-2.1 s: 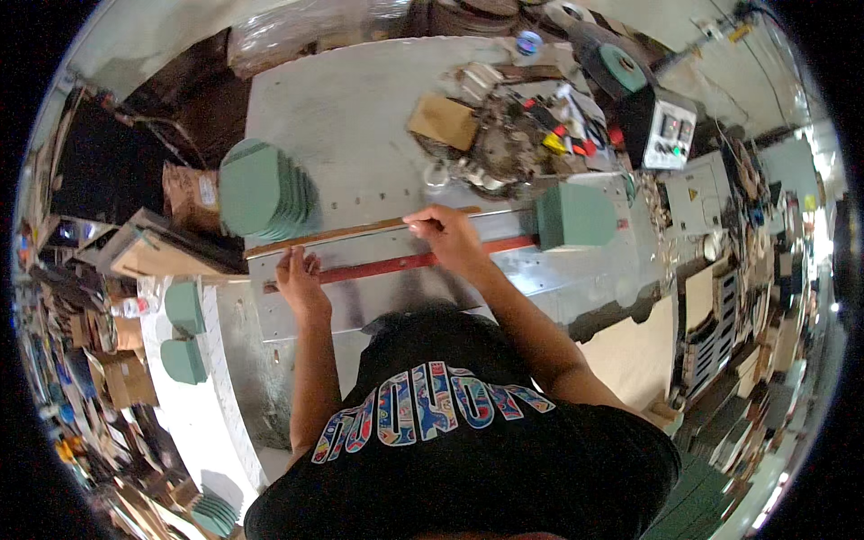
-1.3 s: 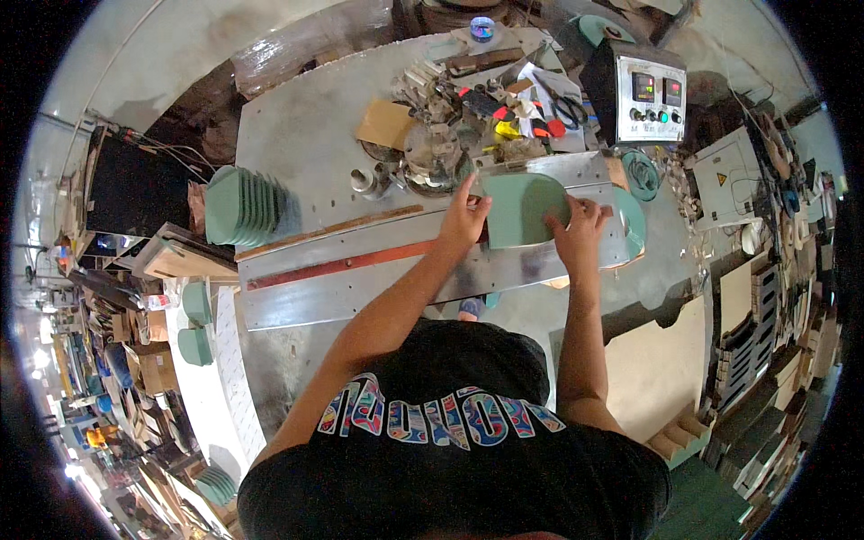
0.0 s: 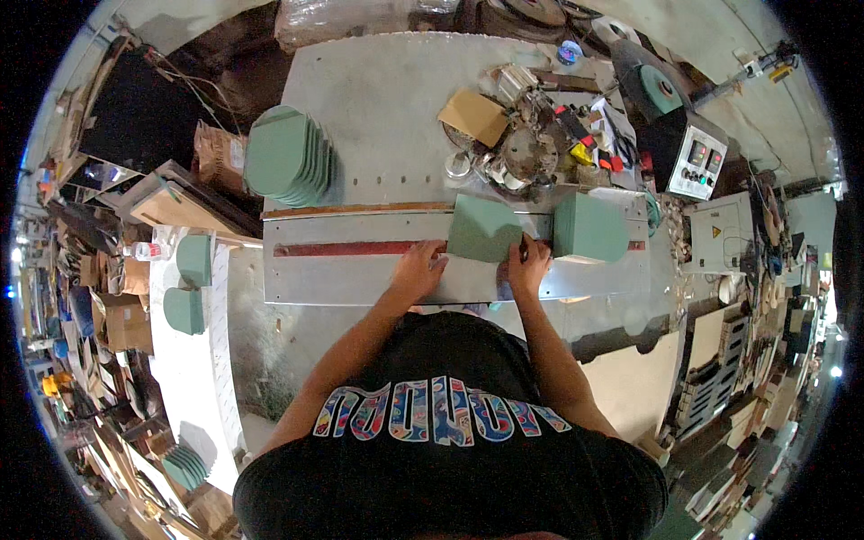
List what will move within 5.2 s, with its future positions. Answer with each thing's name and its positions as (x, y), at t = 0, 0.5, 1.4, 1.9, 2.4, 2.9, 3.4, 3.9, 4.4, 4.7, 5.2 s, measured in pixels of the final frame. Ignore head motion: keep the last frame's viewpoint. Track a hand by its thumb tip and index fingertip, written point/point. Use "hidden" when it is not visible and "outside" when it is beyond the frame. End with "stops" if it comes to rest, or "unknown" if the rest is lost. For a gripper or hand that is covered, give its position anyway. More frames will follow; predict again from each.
green arch-shaped panel: (483, 229) (479, 226) (476, 223) (481, 224) (487, 227) (497, 232) (506, 234) (487, 216) (449, 208) (429, 205) (408, 194)
left hand: (445, 261)/(440, 243) (441, 255)/(445, 242) (443, 255)/(446, 243) (441, 255)/(444, 244) (444, 258)/(439, 235) (465, 270)/(448, 216) (472, 264)/(453, 218) (449, 244)/(436, 216) (417, 219)/(416, 195) (390, 228)/(397, 194) (379, 223)/(393, 184)
right hand: (512, 249)/(524, 234) (512, 254)/(533, 237) (514, 255)/(534, 240) (511, 257)/(532, 239) (502, 254)/(526, 232) (483, 266)/(510, 235) (484, 262)/(517, 232) (476, 257)/(502, 220) (449, 259)/(473, 218) (435, 259)/(457, 216) (430, 246)/(451, 208)

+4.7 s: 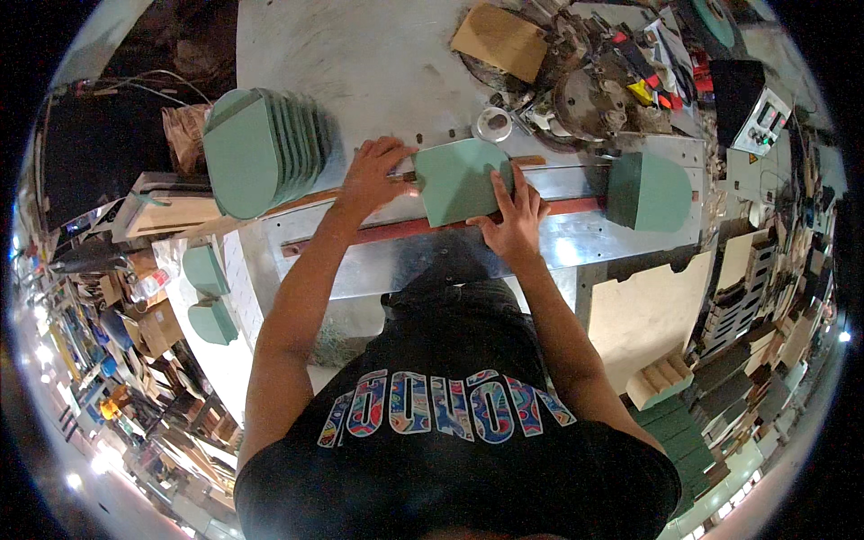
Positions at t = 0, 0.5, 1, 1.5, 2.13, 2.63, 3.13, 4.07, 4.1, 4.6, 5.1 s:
green arch-shaped panel: (462, 181) (438, 172) (431, 154) (435, 131) (410, 107) (368, 113) (447, 211) (308, 272) (300, 269) (262, 261) (224, 140)
left hand: (412, 191)/(413, 149) (397, 189)/(406, 140) (399, 193)/(395, 127) (427, 180)/(389, 122) (438, 158)/(378, 127) (374, 147)/(375, 151) (411, 244)/(400, 197) (309, 280)/(309, 251) (303, 273)/(302, 251) (228, 231)/(235, 211) (212, 176)/(224, 167)
right hand: (470, 221)/(493, 172) (462, 207)/(484, 160) (477, 182)/(513, 142) (485, 176)/(512, 146) (418, 131)/(451, 90) (413, 71)/(414, 81) (538, 114)/(485, 102) (372, 291)/(328, 285) (363, 294)/(315, 284) (309, 220)/(298, 204) (272, 100)/(277, 90)

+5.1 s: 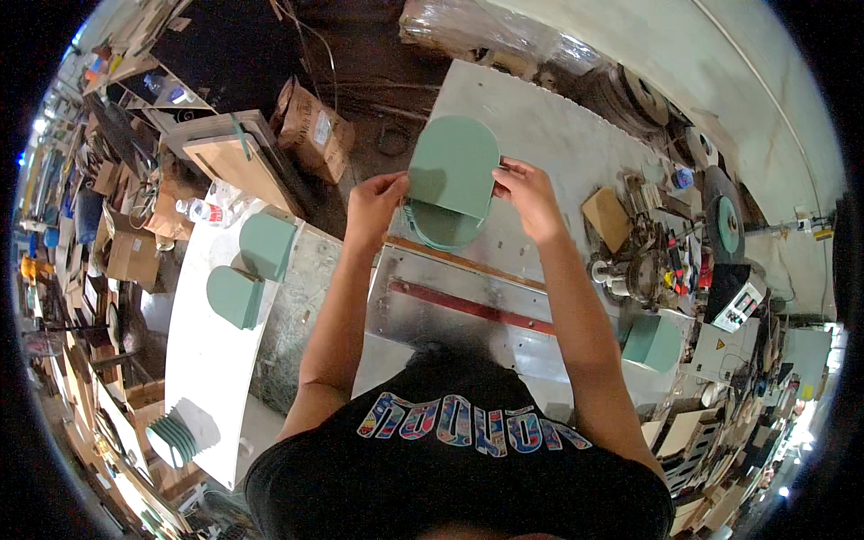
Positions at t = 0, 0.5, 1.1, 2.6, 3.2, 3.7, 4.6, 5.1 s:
green arch-shaped panel: (663, 346) (663, 346) (663, 346) (611, 352) (584, 321) (573, 307) (542, 294) (541, 279)
left hand: (405, 179)/(408, 181) (403, 186)/(405, 187) (381, 195)/(371, 183) (572, 367)/(577, 331) (550, 336)/(555, 298) (540, 311)/(537, 284) (499, 297)/(514, 261) (498, 295)/(521, 250)
right hand: (497, 170)/(491, 164) (489, 176)/(487, 169) (515, 220)/(516, 215) (608, 370)/(632, 352) (564, 347)/(603, 325) (560, 335)/(590, 308) (540, 325)/(573, 300) (547, 308)/(581, 285)

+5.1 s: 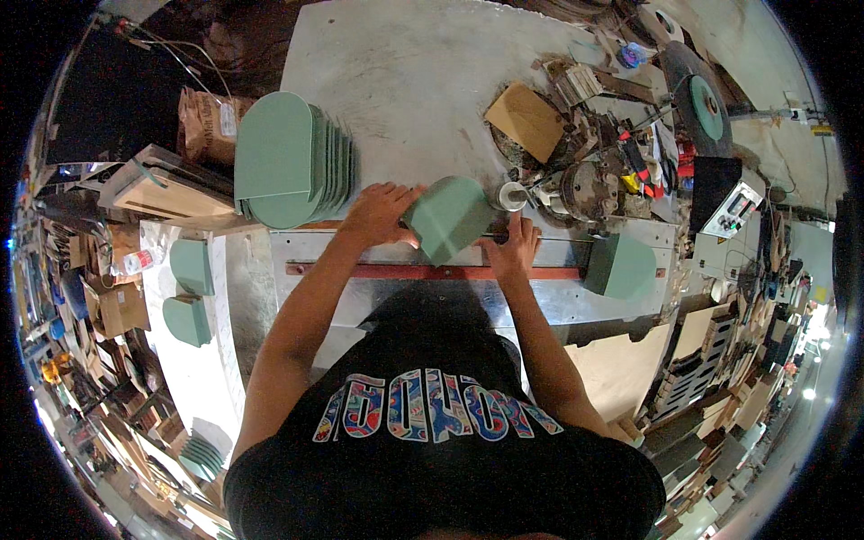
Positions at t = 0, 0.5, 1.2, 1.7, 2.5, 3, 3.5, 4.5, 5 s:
green arch-shaped panel: (274, 147) (274, 147) (274, 147) (274, 147) (274, 147) (274, 147) (274, 147) (268, 155) (247, 161)
green arch-shaped panel: (450, 217) (449, 200) (449, 174) (403, 169) (329, 442) (244, 447) (416, 268) (297, 369) (297, 369)
left hand: (411, 244)/(424, 186) (433, 240)/(412, 178) (456, 215)/(410, 179) (415, 172)/(396, 168) (371, 252)/(386, 229) (340, 264)/(340, 244) (349, 247)/(345, 232) (254, 163)/(253, 160) (234, 156)/(242, 146)
right hand: (480, 241)/(514, 208) (494, 229)/(514, 211) (446, 244)/(470, 210) (437, 117)/(452, 114) (486, 192)/(469, 168) (399, 226)/(396, 192) (448, 232)/(456, 215) (333, 148)/(338, 125) (342, 140)/(352, 97)

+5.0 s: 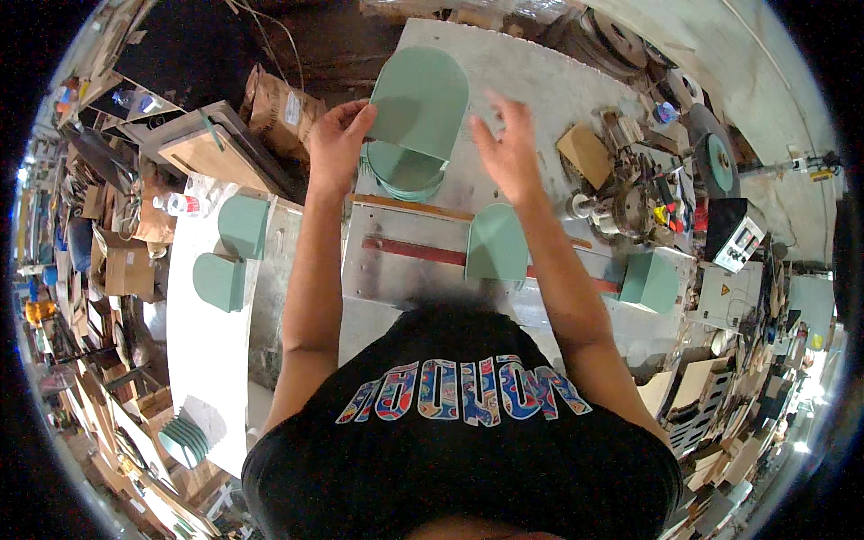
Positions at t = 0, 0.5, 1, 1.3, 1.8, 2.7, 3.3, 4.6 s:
green arch-shaped panel: (419, 104) (501, 221) (507, 260) (504, 258) stops
stack of green arch-shaped panels: (406, 165) (406, 165) (406, 165) (406, 165) (406, 165) (416, 147) (396, 142) (303, 438)
left hand: (372, 108)/(371, 106) (501, 208)/(505, 177) (468, 267)/(459, 257) (469, 263)/(460, 249) (390, 225)/(386, 220) (391, 140)/(393, 154) (366, 135)/(383, 139) (295, 428)/(300, 409)
right hand: (472, 123)/(486, 93) (521, 226)/(523, 202) (528, 264)/(537, 252) (526, 259)/(534, 251) (528, 241)/(539, 230) (471, 127)/(445, 137) (451, 122)/(424, 131) (299, 369)/(297, 378)

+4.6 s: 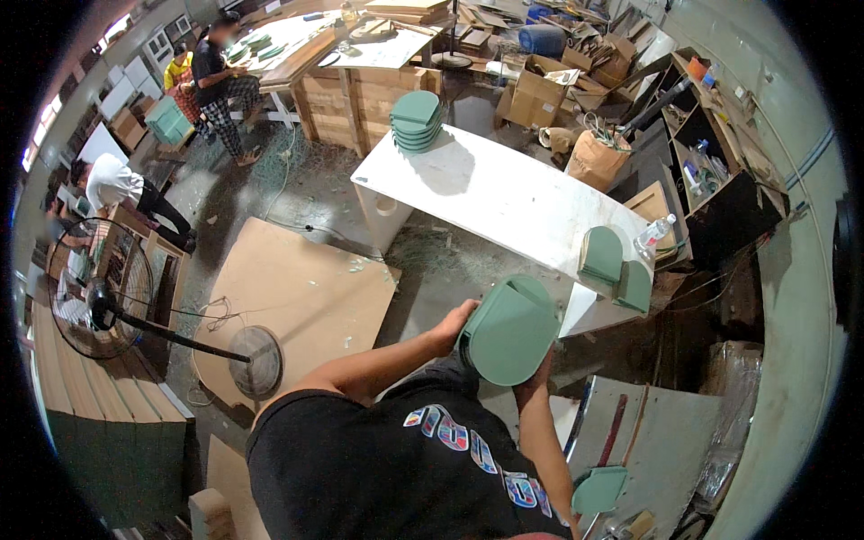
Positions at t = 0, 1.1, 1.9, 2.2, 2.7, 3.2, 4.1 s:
green arch-shaped panel: (598, 491) (598, 491) (598, 491) (598, 491) (598, 491) (598, 491) (578, 488)
green arch-shaped panel: (624, 480) (624, 480) (624, 480) (624, 480) (624, 480) (624, 480) (604, 486)
stack of green arch-shaped panels: (510, 331) (390, 166) stops
left hand: (477, 301)/(489, 310) (370, 177)/(382, 187) (370, 175)/(379, 182) (354, 196)/(354, 191) (431, 255)/(436, 257) (532, 383)/(535, 382) (588, 476)/(594, 456)
right hand: (551, 333)/(530, 321) (429, 174)/(408, 179) (428, 182)/(415, 192) (440, 212)/(431, 218) (464, 298)/(464, 303) (537, 437)/(532, 438) (577, 498)/(572, 501)

